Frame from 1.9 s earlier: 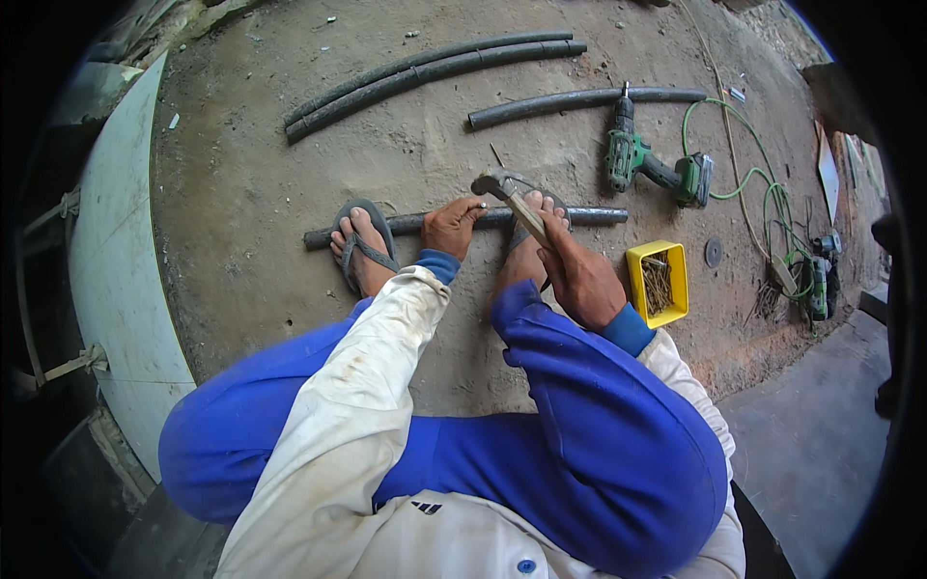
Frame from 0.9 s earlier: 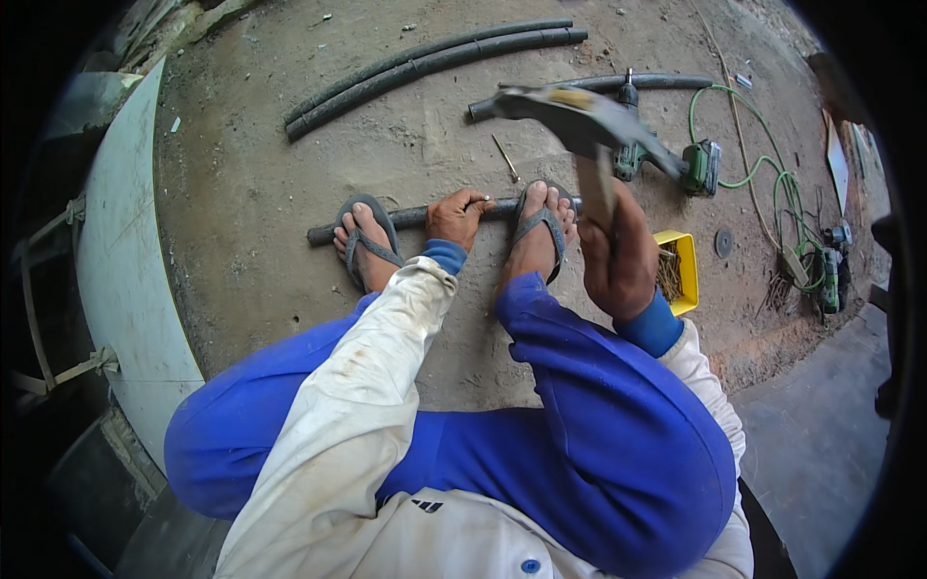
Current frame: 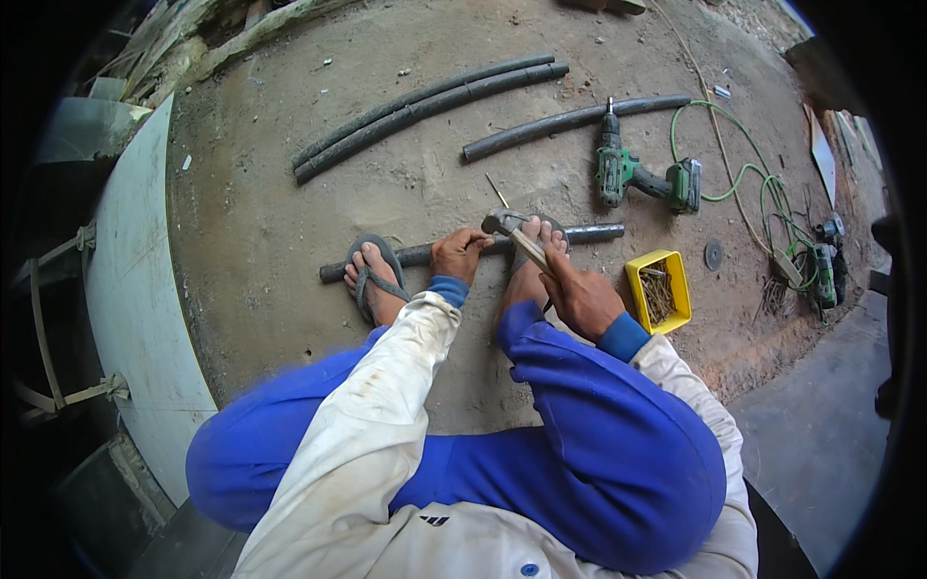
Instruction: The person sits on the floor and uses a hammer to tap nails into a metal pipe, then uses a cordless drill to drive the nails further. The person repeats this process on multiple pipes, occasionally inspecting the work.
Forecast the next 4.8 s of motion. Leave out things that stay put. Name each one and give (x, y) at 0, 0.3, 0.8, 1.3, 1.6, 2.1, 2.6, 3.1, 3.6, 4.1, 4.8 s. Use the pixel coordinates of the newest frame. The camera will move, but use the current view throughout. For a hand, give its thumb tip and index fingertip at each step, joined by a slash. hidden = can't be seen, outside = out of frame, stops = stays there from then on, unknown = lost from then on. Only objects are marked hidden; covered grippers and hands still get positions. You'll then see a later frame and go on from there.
claw hammer with wooden handle: (524, 243) (603, 253) (593, 333) (604, 344) stops
green cordless drill: (634, 174) (634, 174) (634, 174) (634, 174) (634, 174) (634, 174) (634, 174) (634, 191) (531, 281) (520, 290) (525, 282)
dark metal pipe: (577, 117) (577, 117) (577, 117) (577, 117) (577, 117) (577, 117) (577, 117) (577, 117) (577, 117) (577, 117) (595, 126)
silver nail: (485, 237) (480, 233) (482, 208) (482, 208) (482, 208) (482, 208) (482, 208) (482, 208) (482, 208) hidden hidden
left hand: (489, 241)/(483, 234) (475, 231)/(477, 230) (472, 239)/(473, 213) (470, 251)/(472, 228) (469, 259)/(473, 236) (469, 262)/(469, 241) (468, 268)/(467, 240) (479, 250)/(471, 228) (535, 221)/(553, 229) (525, 241)/(524, 250) (506, 186)/(486, 174)
right hand: (545, 283)/(543, 252) (600, 298)/(612, 270) (598, 338)/(607, 326) (569, 269)/(572, 259) (652, 283)/(659, 277) (650, 294)/(655, 293) (628, 210)/(634, 201) (631, 210)/(643, 177) (558, 306)/(555, 252) (535, 315)/(533, 260) (535, 315)/(543, 270)

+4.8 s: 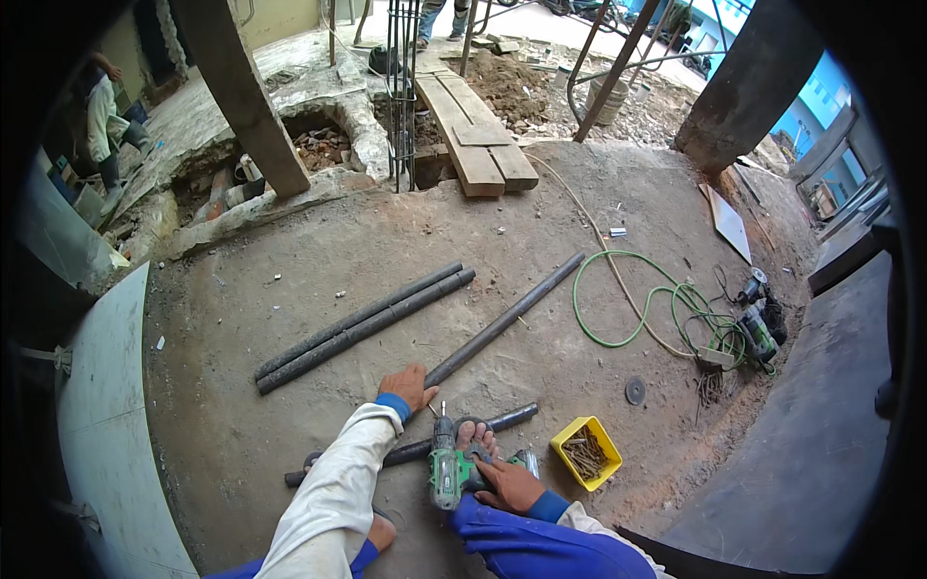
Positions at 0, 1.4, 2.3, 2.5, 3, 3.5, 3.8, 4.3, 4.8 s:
green cordless drill: (463, 470) (461, 477) (480, 465) (466, 460) (454, 454) (478, 427) (506, 465) (518, 423) (511, 423)
dark metal pipe: (503, 321) (542, 246) stops
left hand: (436, 388)/(419, 379) (456, 358)/(448, 338) (470, 439)/(471, 431) (513, 457)/(517, 436) (375, 438)/(378, 432) (367, 404)/(370, 403) (367, 381)/(376, 376) (393, 380)/(399, 369) (386, 383)/(393, 378)
right hand: (477, 496)/(477, 457) (593, 450)/(599, 441) (591, 453)/(594, 450) (580, 445)/(584, 440) (464, 463)/(462, 447) (487, 471)/(484, 440) (513, 508)/(503, 456) (515, 503)/(500, 475) (514, 493)/(499, 469)

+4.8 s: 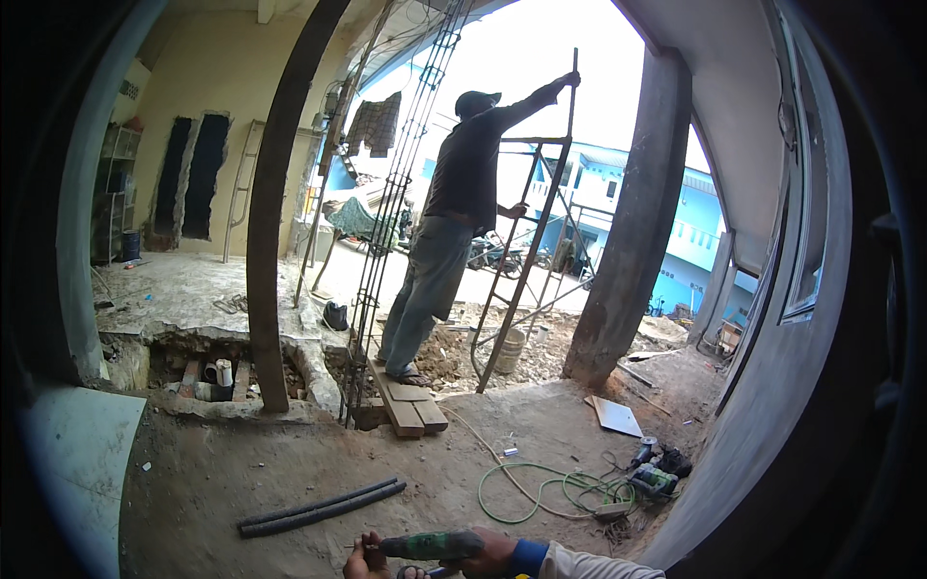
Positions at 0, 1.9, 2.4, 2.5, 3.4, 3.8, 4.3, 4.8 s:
green cordless drill: (439, 547) outside outside outside outside outside stops
left hand: (349, 541)/(355, 535) outside/(407, 574) outside outside stops
right hand: (445, 564)/(434, 554) outside outside outside outside outside stops

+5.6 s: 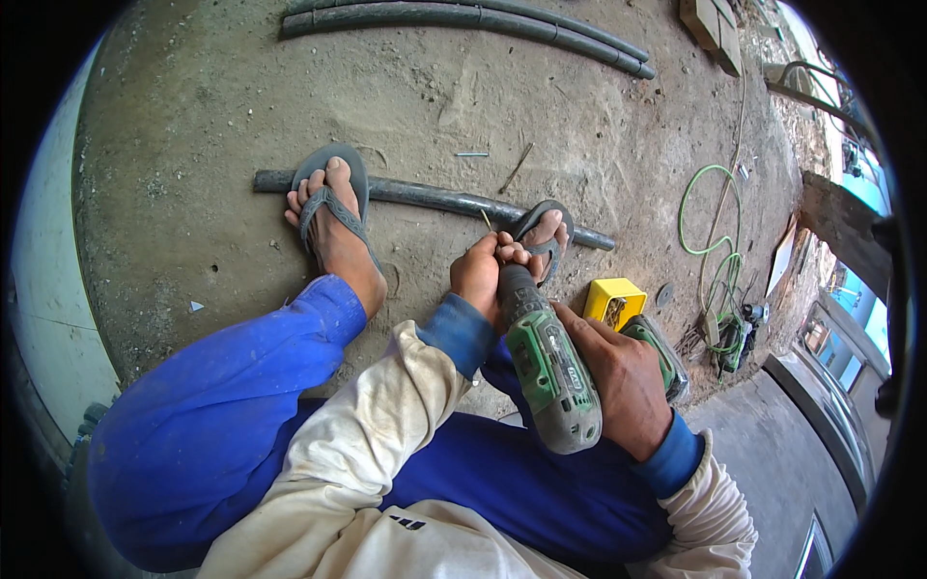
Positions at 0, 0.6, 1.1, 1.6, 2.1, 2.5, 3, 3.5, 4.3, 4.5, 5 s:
green cordless drill: (569, 373) (566, 369) (566, 370) (571, 365) (579, 350) (580, 357) (579, 357) (580, 356) (582, 351) stops
left hand: (501, 232)/(503, 240) (499, 254)/(541, 277) (519, 259)/(543, 290) (526, 260)/(551, 247) (534, 245)/(558, 244) (530, 246)/(552, 264) (528, 242)/(552, 261) (530, 232)/(549, 238) stops
right hand: (560, 375)/(557, 301) (561, 375)/(557, 302) (560, 375)/(560, 311) (559, 371)/(563, 303) (570, 358)/(568, 307) stops

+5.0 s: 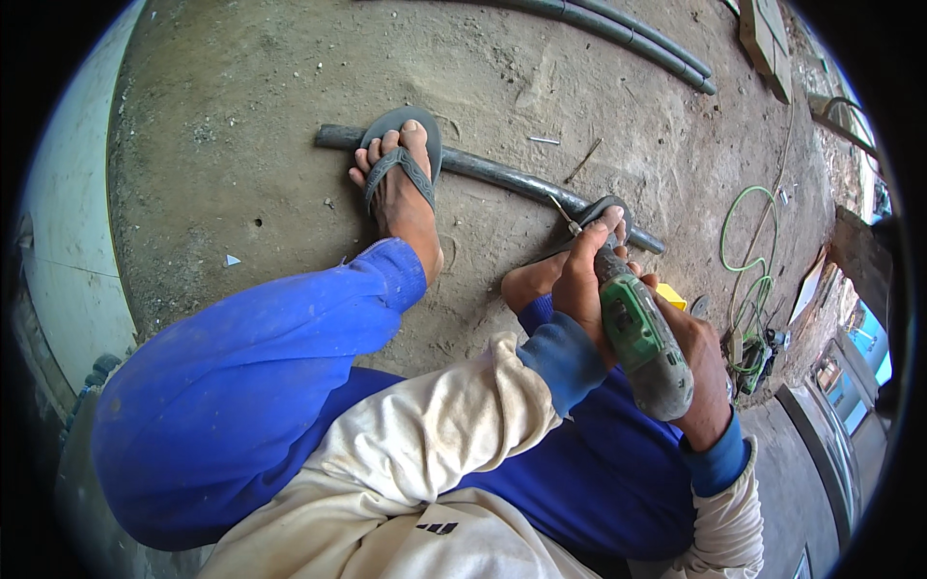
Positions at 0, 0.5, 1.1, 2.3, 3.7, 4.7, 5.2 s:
green cordless drill: (643, 342) (640, 343) (641, 340) (645, 335) (643, 345) (702, 326) (690, 231)
long brass-coloured screw: (562, 210) (561, 209) (562, 210) (560, 210) (571, 211) (738, 217) (735, 129)
left hand: (605, 217)/(616, 235) (598, 218)/(623, 239) (601, 220)/(615, 217) (601, 221)/(617, 216) (564, 229)/(583, 232) (737, 318)/(747, 289) (494, 173)/(505, 140)
right hand: (626, 352)/(634, 297) (627, 350)/(633, 297) (626, 350)/(634, 299) (626, 353)/(633, 295) (635, 356)/(639, 291) (657, 297)/(677, 284) (693, 222)/(710, 203)

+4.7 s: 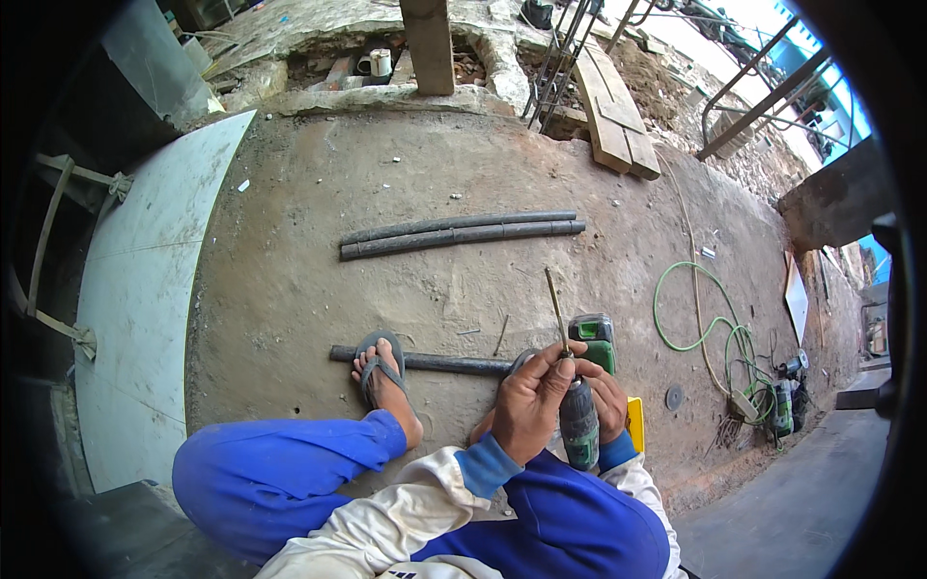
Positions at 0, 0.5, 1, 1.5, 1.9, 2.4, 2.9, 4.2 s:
claw hammer with wooden handle: hidden (556, 452) (556, 452) (556, 444) (555, 438) (555, 428) (689, 427) (500, 369)
green cordless drill: (584, 391) (605, 342) (590, 324) stops
dark metal pipe: (463, 365) (467, 364) (464, 368) (482, 366) (471, 366) stops
silver nail: (468, 331) (468, 331) (468, 331) (468, 331) (468, 331) (473, 340) (478, 348) (480, 349)
long brass-coloured screw: (556, 307) (597, 244) stops
left hand: (569, 363)/(581, 343) (449, 365)/(451, 340) (442, 377)/(449, 357) (476, 377)/(482, 360) (473, 386)/(475, 371) (472, 329)/(470, 323) (479, 350)/(479, 342) (483, 350)/(481, 343)
right hand: (575, 399)/(579, 380) (609, 334)/(611, 311) (593, 322)/(596, 306) (543, 417)/(553, 409) (565, 415)/(573, 414) (549, 459)/(559, 454) (690, 445)/(680, 442) (505, 397)/(519, 379)

